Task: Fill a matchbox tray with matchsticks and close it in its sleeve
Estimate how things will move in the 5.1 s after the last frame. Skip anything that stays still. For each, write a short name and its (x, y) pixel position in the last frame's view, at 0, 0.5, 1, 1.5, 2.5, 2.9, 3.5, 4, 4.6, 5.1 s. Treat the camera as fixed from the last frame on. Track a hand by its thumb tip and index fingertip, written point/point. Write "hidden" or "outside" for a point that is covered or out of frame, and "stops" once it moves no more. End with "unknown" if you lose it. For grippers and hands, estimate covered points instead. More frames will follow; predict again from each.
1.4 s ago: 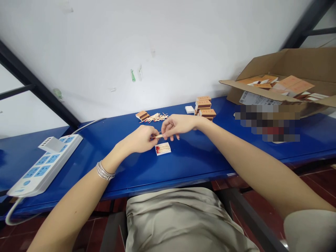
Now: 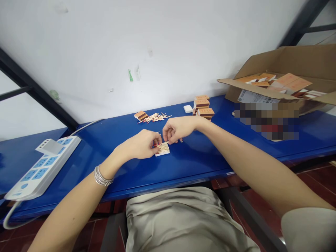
small bunch of red-tipped matchsticks: (162, 144) (163, 143) (163, 143) (163, 145) (166, 142) (163, 134) (164, 138) (163, 140) (163, 141) (164, 146)
left hand: (158, 149)/(161, 147) (159, 151)/(162, 146) (161, 150)/(161, 144) (166, 161)/(156, 148) (163, 146)/(162, 145) (161, 137)/(161, 137) (163, 139)/(163, 141) (162, 142)/(162, 143) (161, 141)/(162, 142) (165, 145)/(164, 146)
right hand: (171, 146)/(168, 143) (171, 144)/(169, 142) (170, 143)/(168, 142) (168, 146)/(166, 144) (170, 144)/(168, 141) (165, 140)/(164, 139) (168, 146)/(166, 142) (168, 150)/(166, 143) (169, 147)/(168, 145) (171, 143)/(168, 140)

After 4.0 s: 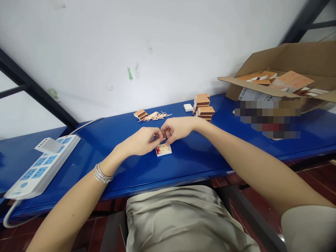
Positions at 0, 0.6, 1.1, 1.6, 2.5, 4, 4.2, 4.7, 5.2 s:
small bunch of red-tipped matchsticks: (163, 139) (162, 139) (164, 144) (164, 148) stops
left hand: (162, 141)/(162, 142) (161, 140)/(162, 141) (165, 143)/(164, 144) (165, 147)/(163, 145) (154, 136)/(155, 135) (154, 135)/(152, 136) (154, 135)/(152, 136) stops
right hand: (168, 149)/(165, 142) (169, 146)/(167, 144) (171, 141)/(168, 139) (170, 139)/(168, 138) (166, 152)/(166, 146) (158, 133)/(156, 134) (160, 134)/(157, 135) (159, 136)/(158, 136) (160, 137)/(161, 137)

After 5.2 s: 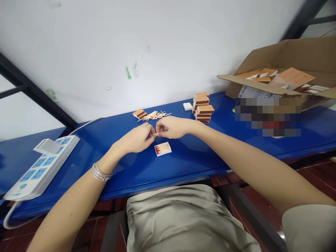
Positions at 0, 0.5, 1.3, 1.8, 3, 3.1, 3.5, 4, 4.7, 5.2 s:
white matchbox tray: (163, 149) (163, 149) (162, 148) (159, 141) (153, 134) (153, 134) (159, 128) (160, 120) (159, 122) (158, 122)
orange matchbox sleeve: (139, 113) (139, 113) (139, 113) hidden (140, 112) (141, 113) (139, 114) (146, 124) stops
few red-tipped matchsticks: (155, 134) (164, 146) (162, 147) hidden hidden hidden hidden hidden hidden hidden
left hand: (155, 137)/(152, 137) (163, 147)/(161, 149) (165, 155)/(159, 143) (161, 146)/(156, 140) (140, 115)/(141, 111) (139, 115)/(140, 112) (140, 119)/(138, 109) (146, 131)/(147, 117) stops
right hand: (159, 136)/(160, 137) (160, 129)/(162, 130) (168, 148)/(166, 142) (167, 125)/(167, 125) (157, 138)/(156, 134) (157, 137)/(157, 135) (163, 132)/(163, 126) (162, 125)/(163, 117) (161, 127)/(160, 118) (160, 123)/(159, 118)

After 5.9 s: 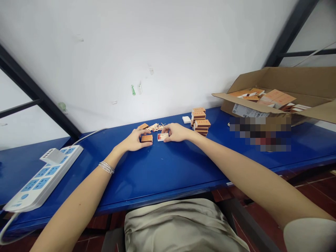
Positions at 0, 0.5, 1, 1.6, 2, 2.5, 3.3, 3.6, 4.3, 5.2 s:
white matchbox tray: (163, 137) (161, 133) (162, 132) (156, 131) (156, 135) (155, 137) (152, 136) (152, 134) (154, 135) hidden
orange matchbox sleeve: (147, 139) (149, 134) (149, 130) (144, 139) (145, 139) (144, 138) (142, 138) (143, 137) (146, 138) (152, 140)
left hand: (150, 145)/(151, 134) (147, 133)/(147, 129) (144, 130)/(147, 125) (149, 131)/(152, 131) (148, 124)/(150, 133) (143, 121)/(147, 132) (141, 119)/(148, 132) (141, 121)/(150, 130) (144, 124)/(153, 131) (148, 124)/(156, 134)
right hand: (165, 141)/(162, 135) (162, 138)/(160, 130) (163, 137)/(161, 129) (159, 137)/(155, 128) (157, 140)/(154, 132) (156, 144)/(153, 134) (153, 143)/(149, 130) (152, 141)/(149, 130) (153, 128)/(151, 129) (168, 113)/(155, 119)

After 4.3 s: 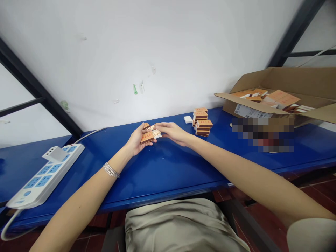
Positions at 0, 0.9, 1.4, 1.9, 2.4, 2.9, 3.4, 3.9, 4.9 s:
orange matchbox sleeve: (148, 137) (153, 140) (156, 142) (152, 140) (188, 113) (205, 119) stops
left hand: (145, 123)/(155, 130) (150, 124)/(158, 133) (151, 124)/(161, 134) (147, 124)/(155, 131) (156, 128)/(154, 132) (149, 136)/(150, 135) (137, 136)/(142, 139) (131, 132)/(131, 134) (141, 142)/(147, 143)
right hand: (155, 127)/(152, 128) (170, 112)/(157, 118) (170, 113)/(159, 120) (150, 136)/(150, 130) (184, 115)/(188, 114) (204, 123)/(207, 117) (199, 96)/(197, 93) (175, 129)/(174, 131) (173, 125)/(171, 127)

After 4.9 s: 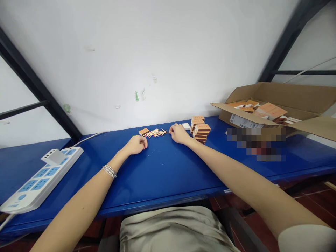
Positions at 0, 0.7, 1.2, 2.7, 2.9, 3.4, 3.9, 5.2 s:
right hand: (172, 132)/(170, 133) (172, 129)/(170, 129) (172, 129)/(169, 128) (171, 132)/(167, 130) (171, 131)/(167, 130) (171, 132)/(166, 131) (171, 132)/(166, 131) (199, 143)/(192, 113)

